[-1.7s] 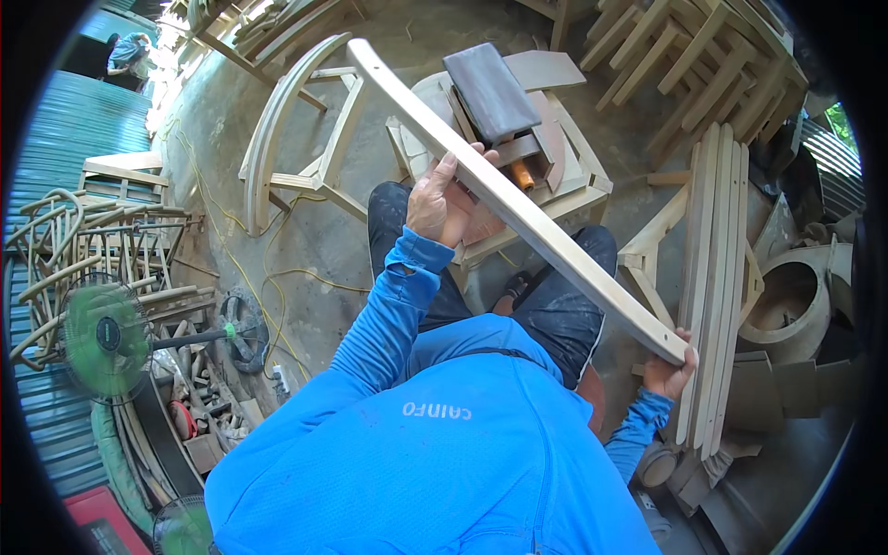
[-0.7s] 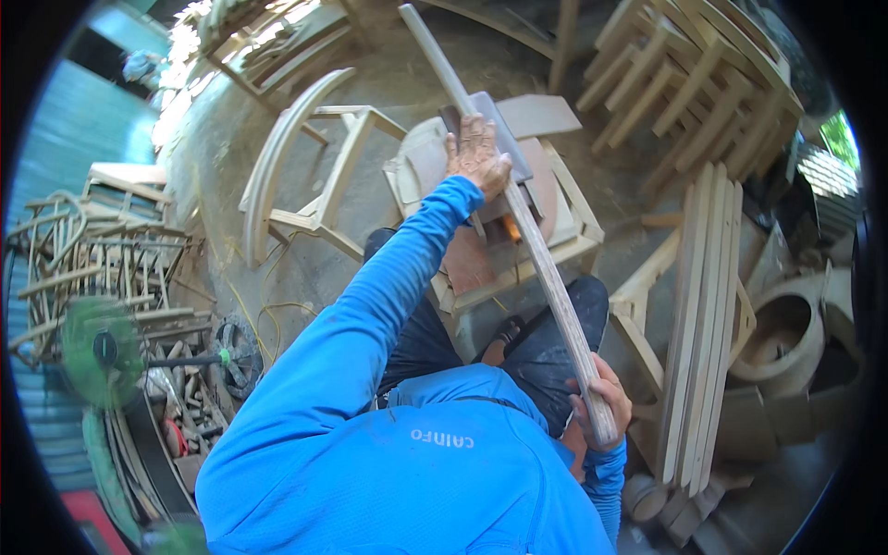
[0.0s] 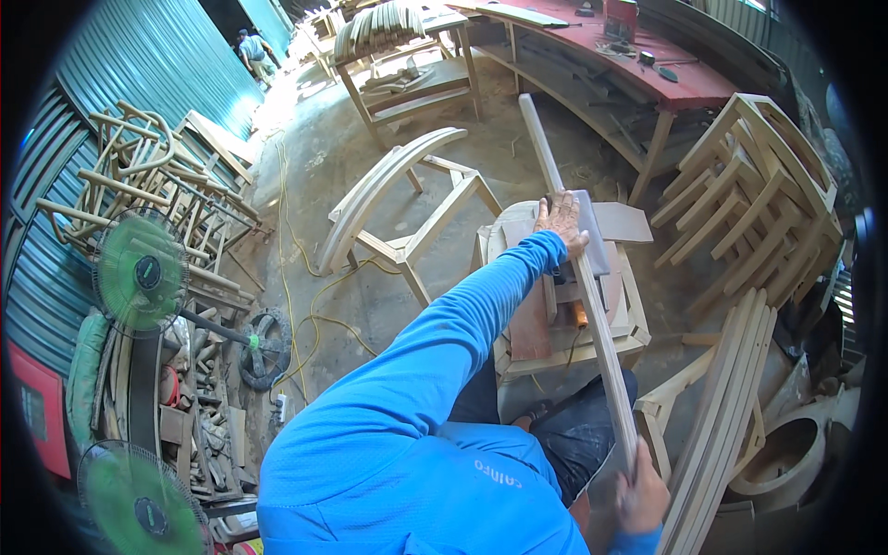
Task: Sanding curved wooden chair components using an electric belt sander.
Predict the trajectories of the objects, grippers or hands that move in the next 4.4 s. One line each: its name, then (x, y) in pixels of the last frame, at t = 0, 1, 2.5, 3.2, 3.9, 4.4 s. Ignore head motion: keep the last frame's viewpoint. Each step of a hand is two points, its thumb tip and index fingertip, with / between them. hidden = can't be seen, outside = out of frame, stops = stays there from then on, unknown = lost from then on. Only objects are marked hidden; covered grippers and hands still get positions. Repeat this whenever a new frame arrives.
curved wooden slat: (586, 284) (597, 258) (576, 220) (618, 333) (587, 254) (563, 185)
left hand: (584, 233)/(574, 199) (571, 171)/(566, 148) (554, 116)/(543, 92) (618, 295)/(608, 259) (573, 182)/(561, 151) (554, 119)/(535, 84)
right hand: (622, 479)/(645, 439) (628, 437)/(646, 402) (595, 334)/(614, 310) outside/(688, 549) (624, 405)/(638, 386) (585, 270)/(598, 252)

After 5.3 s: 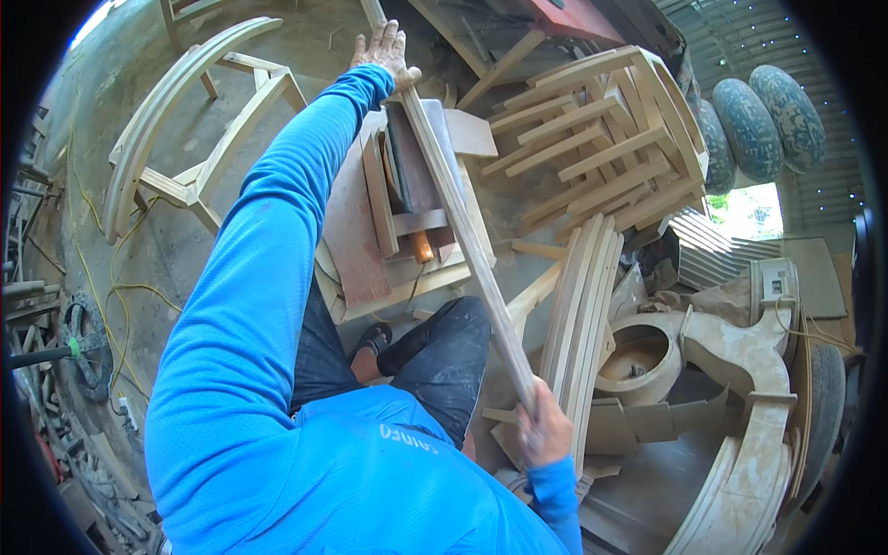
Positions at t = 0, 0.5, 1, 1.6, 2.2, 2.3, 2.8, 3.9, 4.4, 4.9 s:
curved wooden slat: (444, 180) (476, 274) (428, 150) (452, 197) (435, 312) (446, 292) (442, 177) (446, 290) (506, 273) (474, 310)
left hand: (413, 68)/(399, 31) (462, 204)/(446, 160) (409, 55)/(393, 17) (462, 193)/(446, 161) (443, 288)/(439, 284) (458, 294)/(420, 249) (450, 151)/(439, 111) (435, 247)/(462, 255) (536, 276)/(538, 279) (452, 189)/(445, 205)
right hand: (526, 409)/(538, 377) (555, 510)/(564, 487) (493, 340)/(499, 289) (544, 405)/(546, 360) (514, 490)/(520, 458) (518, 474)/(529, 443) (499, 336)/(510, 304) (504, 456)/(513, 423) (493, 417)/(499, 409) (507, 427)/(518, 417)

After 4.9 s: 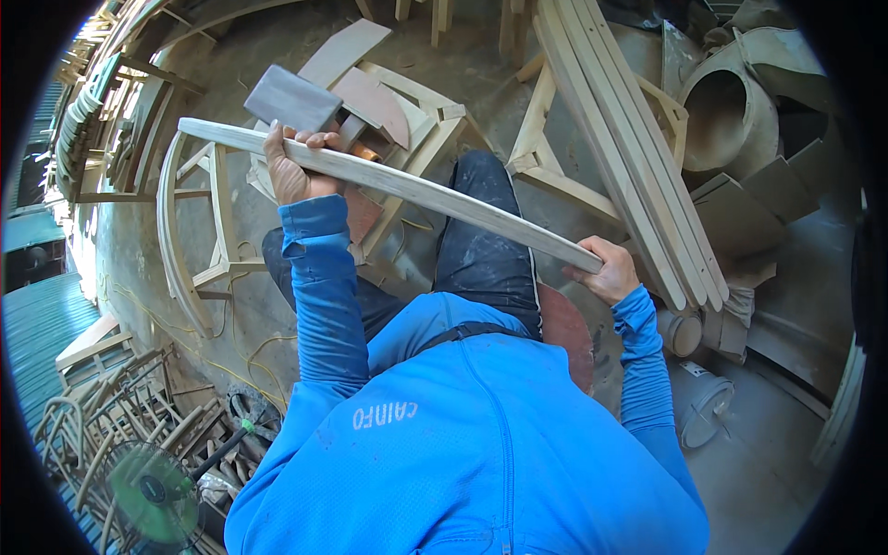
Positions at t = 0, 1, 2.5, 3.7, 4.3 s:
curved wooden slat: (388, 180) (389, 217) (472, 133) (423, 152) (413, 162)
left hand: (274, 124)/(286, 135) (205, 188)/(217, 197) (437, 162)/(439, 112) (342, 90)/(334, 73) (351, 100)/(333, 80)
right hand: (565, 273)/(577, 254) (582, 244)/(558, 234) (736, 227)/(718, 118) (654, 274)/(662, 268) (551, 284)/(572, 263)

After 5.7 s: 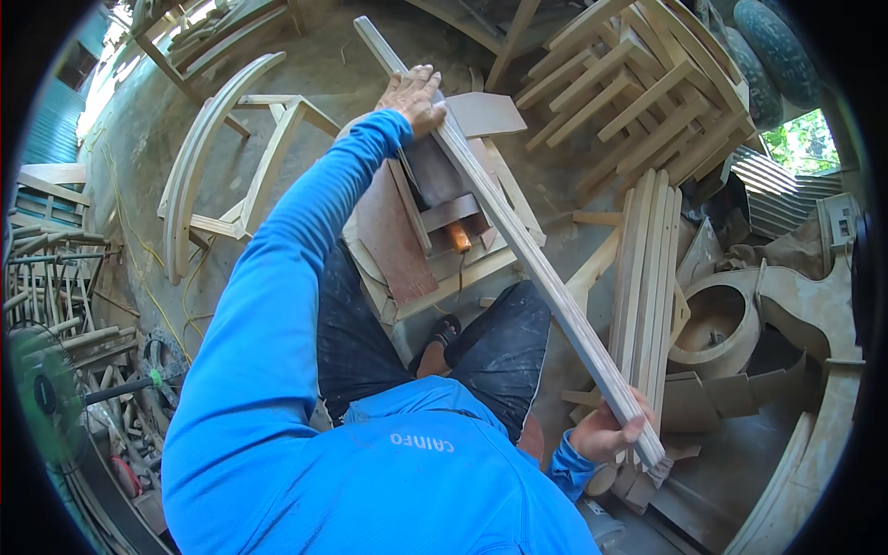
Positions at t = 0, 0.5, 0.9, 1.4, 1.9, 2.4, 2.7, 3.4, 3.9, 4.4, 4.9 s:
curved wooden slat: (506, 222) (508, 271) (468, 212) (432, 131) (458, 198) (491, 226) (461, 183) (427, 125) (478, 226) (522, 254) (502, 250)
left hand: (441, 106)/(434, 73) (470, 165)/(459, 123) (445, 116)/(438, 79) (403, 42)/(381, 14) (432, 99)/(416, 60) (476, 161)/(456, 122) (426, 93)/(410, 61) (426, 89)/(402, 47) (516, 291)/(478, 235) (536, 259)/(524, 247) (491, 186)/(455, 138)
right hand: (649, 422)/(635, 406) (606, 489)/(626, 462) (574, 439)/(585, 398) (494, 273)/(504, 222) (551, 409)/(565, 365) (607, 474)/(625, 439) (562, 388)/(575, 351) (492, 270)/(505, 231) (548, 457)/(554, 437) (536, 458)/(547, 437) (541, 433)/(560, 419)

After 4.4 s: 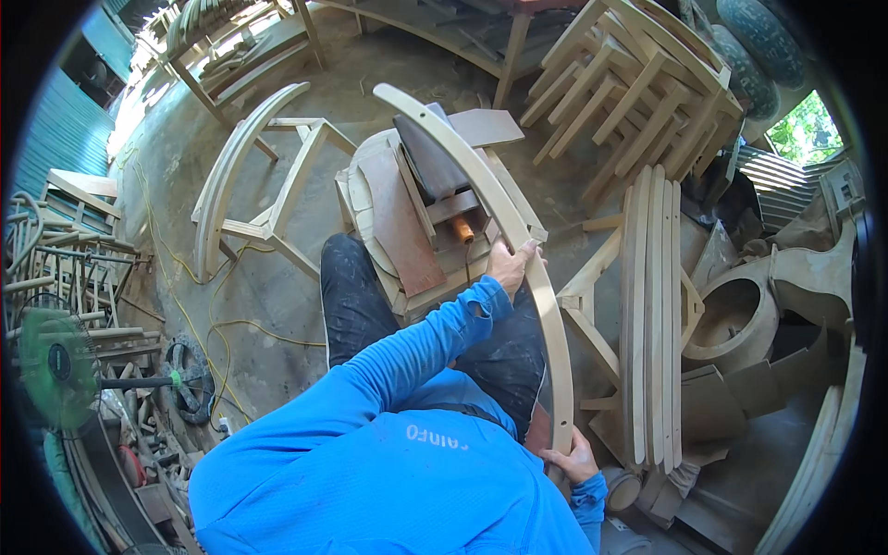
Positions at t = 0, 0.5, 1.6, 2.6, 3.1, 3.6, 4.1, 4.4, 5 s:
curved wooden slat: (519, 239) (499, 235) (506, 238) (444, 148) (462, 198) (437, 133) (444, 144) (476, 198) (466, 167)
left hand: (532, 241)/(523, 235) (485, 175)/(451, 138) (489, 184)/(464, 144) (427, 101)/(407, 81) (450, 153)/(426, 119) (416, 87)/(397, 71) (425, 91)/(405, 71) (466, 160)/(444, 125) (447, 120)/(425, 97)
right hand: (546, 448)/(557, 427) (553, 426)/(572, 411) (559, 420)/(572, 405) (490, 256)/(504, 242) (512, 337)/(519, 311) (478, 230)/(485, 201) (489, 253)/(500, 227) (532, 342)/(541, 322) (523, 309)/(531, 278)

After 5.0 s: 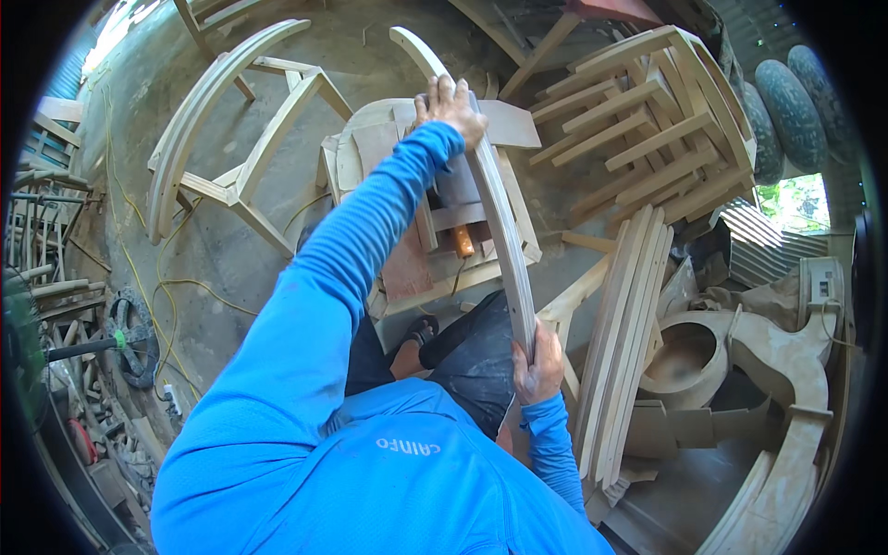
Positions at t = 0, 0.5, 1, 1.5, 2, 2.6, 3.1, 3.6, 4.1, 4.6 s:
curved wooden slat: (490, 180) (471, 101) (430, 72) (474, 144) (498, 206) (491, 196) (437, 106) (487, 215) (480, 222) (437, 87)
left hand: (477, 116)/(456, 80) (445, 62)/(436, 51) (414, 27)/(401, 19) (460, 85)/(442, 54) (514, 224)/(503, 179) (486, 149)/(471, 108) (407, 47)/(400, 29) (483, 176)/(472, 134) (482, 202)/(468, 153) (434, 67)/(420, 46)
right hand: (517, 345)/(534, 318) (504, 187)/(515, 154) (460, 157)/(473, 129) (499, 292)/(517, 278) (506, 366)/(519, 360) (513, 344)/(527, 333) (492, 216)/(507, 197) (537, 384)/(549, 358) (540, 395)/(560, 366) (477, 146)/(488, 118)

